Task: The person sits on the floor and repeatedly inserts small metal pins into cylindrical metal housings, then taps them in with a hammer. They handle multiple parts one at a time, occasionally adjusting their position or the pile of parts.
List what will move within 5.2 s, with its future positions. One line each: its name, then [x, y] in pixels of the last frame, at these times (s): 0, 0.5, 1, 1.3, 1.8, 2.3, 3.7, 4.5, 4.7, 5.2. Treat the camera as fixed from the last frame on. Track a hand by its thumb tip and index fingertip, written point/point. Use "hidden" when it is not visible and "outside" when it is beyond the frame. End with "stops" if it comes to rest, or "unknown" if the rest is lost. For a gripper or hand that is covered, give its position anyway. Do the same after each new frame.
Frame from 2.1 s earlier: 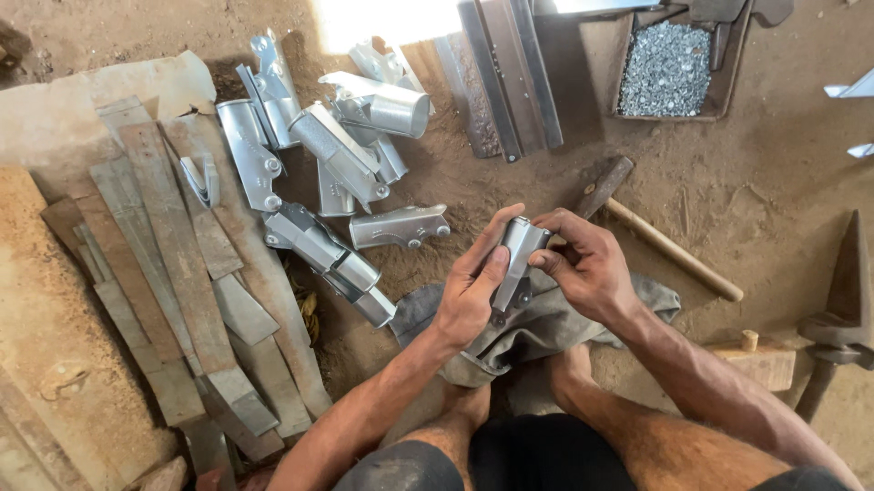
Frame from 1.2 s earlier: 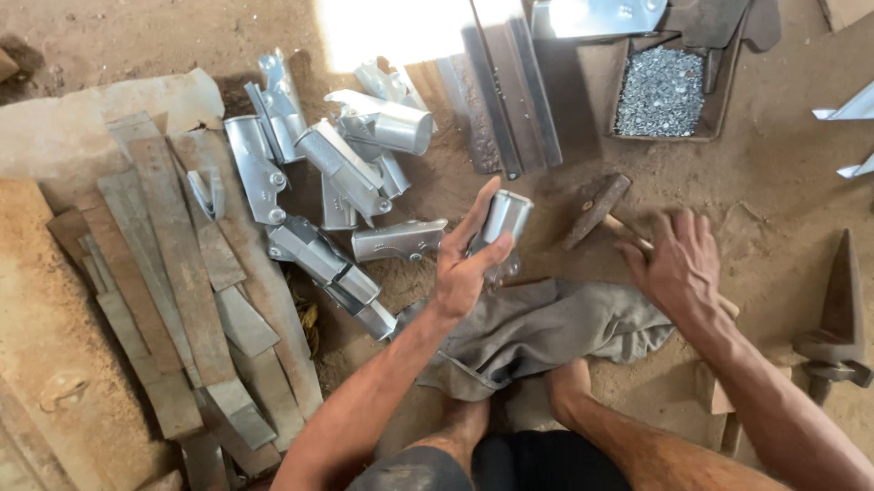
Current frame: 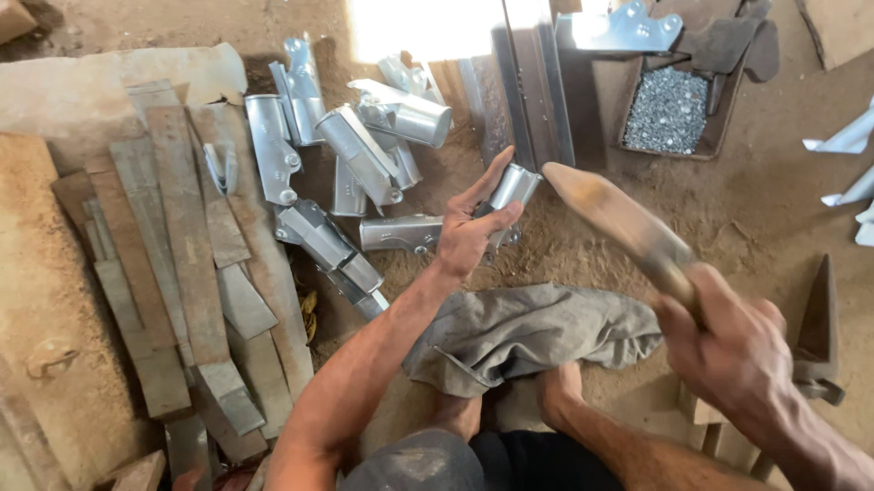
wooden-handled hammer: [655, 262] [722, 333] [587, 226] [615, 262] [615, 262] [615, 262] [615, 262] [615, 262] [615, 262] [633, 260]
cylindrical metal housing: [509, 198] [509, 197] [510, 195] [504, 223] [535, 255] [435, 281] [285, 131] stops
cylindrical metal housing: [400, 233] [400, 233] [400, 233] [400, 233] [400, 233] [400, 233] [489, 243] [488, 241] [484, 238] [477, 190]
left hand: [518, 210]/[505, 153] [518, 208]/[510, 152] [521, 209]/[511, 150] [511, 245]/[494, 185] [540, 259]/[541, 217] [403, 291]/[417, 257] [493, 257]/[495, 211] [504, 246]/[502, 210] [509, 247]/[510, 204] [496, 197]/[493, 171]
right hand: [651, 284]/[661, 276] [675, 309]/[679, 304] [605, 258]/[622, 267] [656, 240]/[661, 236] [641, 120]/[653, 118] [655, 126]/[654, 124] [512, 247]/[498, 217] [507, 212]/[506, 198] [580, 249]/[602, 220] [647, 319]/[664, 300]

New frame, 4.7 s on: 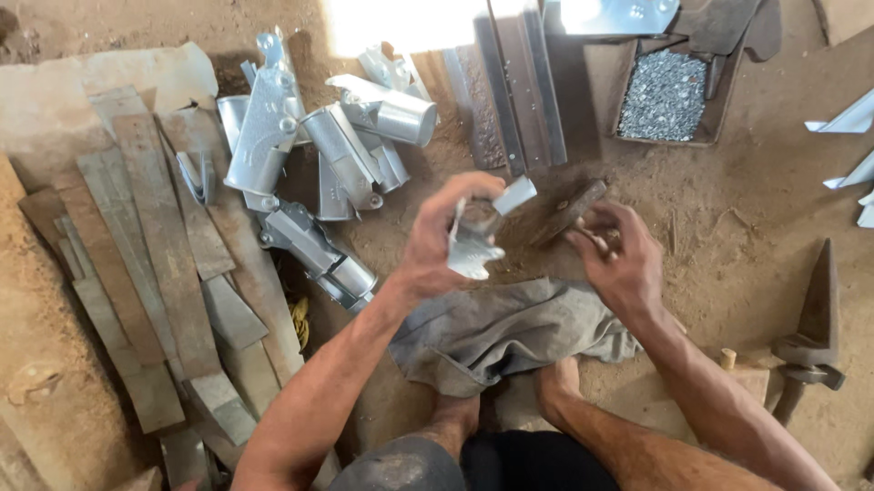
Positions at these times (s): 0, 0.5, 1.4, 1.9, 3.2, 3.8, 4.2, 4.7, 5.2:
wooden-handled hammer: [595, 240] [629, 254] [623, 238] [597, 222] [626, 254] stops
cylindrical metal housing: [475, 235] [467, 184] [473, 192] [477, 190] [447, 165] outside stops
cylindrical metal housing: [389, 110] [389, 110] [389, 110] [389, 110] [389, 110] [374, 95] [364, 164] hidden hidden
left hand: [501, 244]/[500, 201] [486, 193]/[482, 166] [484, 208]/[483, 179] [484, 206]/[482, 177] [465, 204]/[467, 158] [406, 131]/[431, 79] [302, 127]/[353, 117] [463, 193]/[474, 178] [488, 198]/[500, 186]
right hand: [576, 241]/[597, 210] [644, 309]/[662, 289] [636, 279]/[659, 281] [637, 278]/[649, 279] [658, 206]/[662, 191] [667, 104]/[671, 102] [605, 149]/[606, 138] [506, 153]/[517, 141] [503, 135]/[515, 126]

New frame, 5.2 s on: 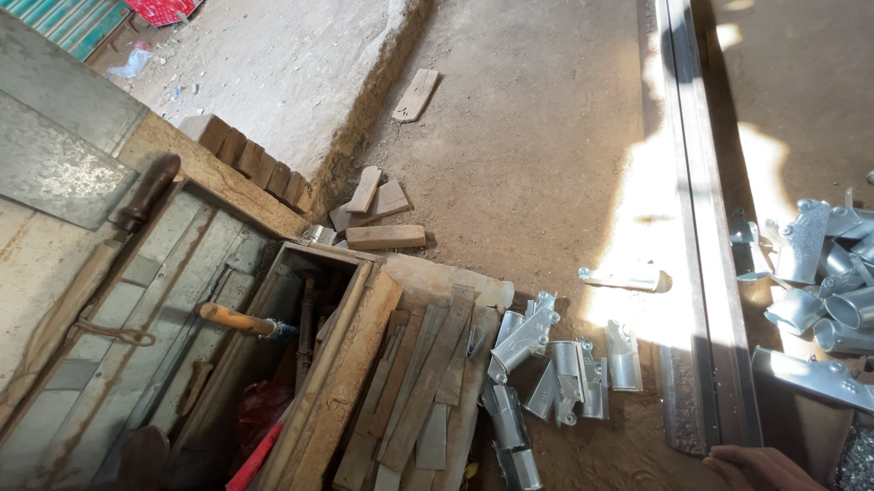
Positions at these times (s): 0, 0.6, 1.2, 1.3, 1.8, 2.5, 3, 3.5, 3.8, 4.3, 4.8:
cylindrical metal housing: hidden hidden hidden outside outside outside outside outside [694, 486] [692, 479] [694, 478]
left hand: [680, 480]/[693, 480] outside outside outside/[695, 490] outside/[693, 481] outside outside outside/[691, 471] [699, 483]/[697, 434] stops
right hand: [704, 442]/[720, 440] [723, 476]/[735, 474] outside outside outside outside outside outside outside outside outside

